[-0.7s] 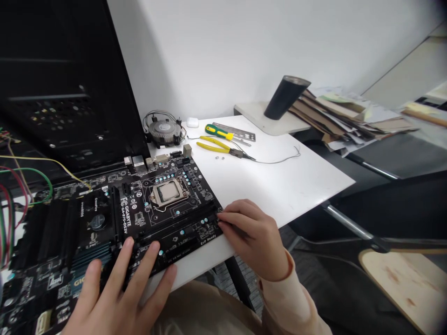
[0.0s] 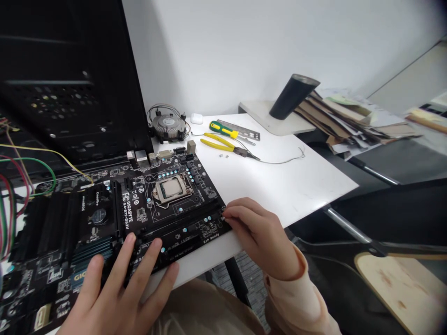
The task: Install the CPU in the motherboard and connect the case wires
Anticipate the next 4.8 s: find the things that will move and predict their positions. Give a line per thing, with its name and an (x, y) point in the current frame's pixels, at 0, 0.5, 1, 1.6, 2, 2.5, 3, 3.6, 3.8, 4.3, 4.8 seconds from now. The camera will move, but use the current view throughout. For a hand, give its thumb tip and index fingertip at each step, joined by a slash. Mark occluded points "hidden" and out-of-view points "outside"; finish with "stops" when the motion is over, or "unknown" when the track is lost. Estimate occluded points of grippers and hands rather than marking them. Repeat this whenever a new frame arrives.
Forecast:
right hand: (230, 214)/(222, 220) (230, 216)/(217, 222) (232, 219)/(216, 225) (227, 219)/(220, 230) (227, 221)/(217, 230) (230, 225)/(217, 226) (223, 224)/(218, 235) (228, 225)/(219, 225) (239, 226)/(229, 222) (239, 225)/(229, 225) (230, 227)/(216, 226)

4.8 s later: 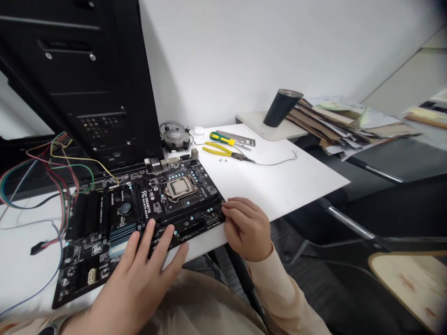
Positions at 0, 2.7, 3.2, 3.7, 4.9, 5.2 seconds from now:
thin green and yellow wire: (267, 165) hidden hidden hidden (273, 137) (225, 167)
left hand: (173, 272)/(186, 246) (161, 293)/(170, 252) (160, 293)/(173, 251) (170, 289)/(177, 251) (147, 273)/(167, 234) (150, 204)/(158, 194)

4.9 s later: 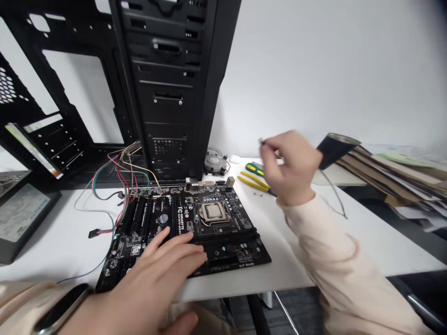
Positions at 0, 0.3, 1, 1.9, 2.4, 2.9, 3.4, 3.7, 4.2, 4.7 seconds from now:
thin green and yellow wire: (331, 184) (266, 205) (255, 210) (254, 204) (264, 208) (265, 232) (267, 239) (268, 237) (272, 241) (267, 246)
left hand: (180, 292)/(205, 257) (199, 222)/(203, 214) (197, 230)/(194, 234) (200, 221)/(193, 220) (194, 221)/(195, 228) (197, 223)/(196, 230) (199, 223)/(196, 228) (197, 224)/(198, 223) (188, 241)/(185, 243) (182, 249)/(182, 254)
right hand: (267, 147)/(262, 155) (208, 213)/(208, 223) (194, 218)/(190, 219) (195, 223)/(197, 230) (193, 213)/(189, 214) (194, 214)/(190, 216) (192, 218)/(187, 219) (194, 215)/(189, 220) (196, 233)/(195, 242) (192, 241)/(192, 249)

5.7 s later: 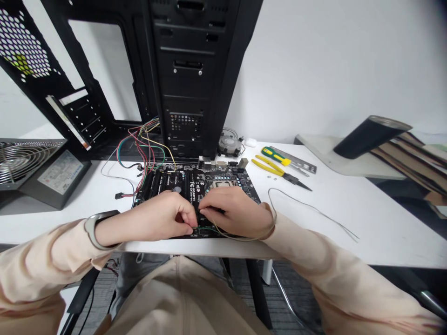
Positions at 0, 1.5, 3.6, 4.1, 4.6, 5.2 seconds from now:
thin green and yellow wire: (272, 223) (254, 265) (305, 290) hidden hidden hidden
left hand: (189, 228)/(192, 235) (188, 231)/(195, 240) (195, 227)/(186, 239) (206, 248)/(211, 244) (206, 273)/(206, 266) (208, 258)/(218, 253)
right hand: (201, 209)/(200, 217) (204, 226)/(205, 238) unknown

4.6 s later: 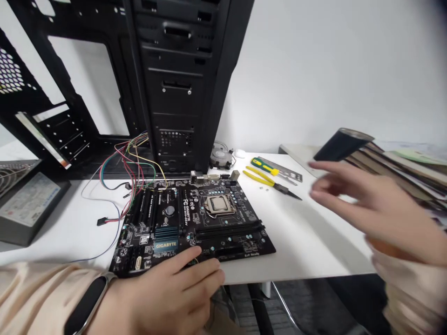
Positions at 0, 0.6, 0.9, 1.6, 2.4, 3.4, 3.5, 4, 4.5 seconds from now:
CPU cooler fan cable with white connector: hidden hidden (237, 166) (238, 167) (253, 120) (195, 174) stops
left hand: (206, 312)/(205, 301) (207, 289)/(218, 282) (207, 286)/(218, 280) (209, 280)/(218, 278) (209, 279)/(218, 278) (207, 284)/(218, 281) (207, 282)/(217, 279) (207, 279)/(213, 277) (206, 282)/(214, 277)

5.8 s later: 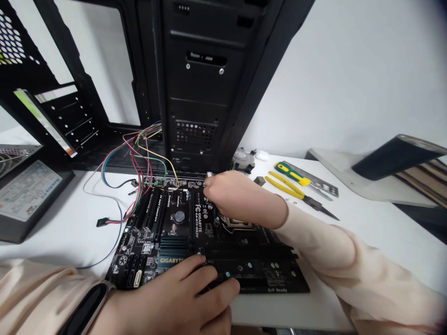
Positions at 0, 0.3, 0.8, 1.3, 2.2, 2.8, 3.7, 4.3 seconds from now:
left hand: (218, 325)/(228, 313) (217, 317)/(227, 310) (228, 321)/(228, 312) (228, 326)/(230, 320) (215, 328)/(223, 307) (210, 316)/(222, 295) (212, 323)/(222, 300) (209, 319)/(219, 298)

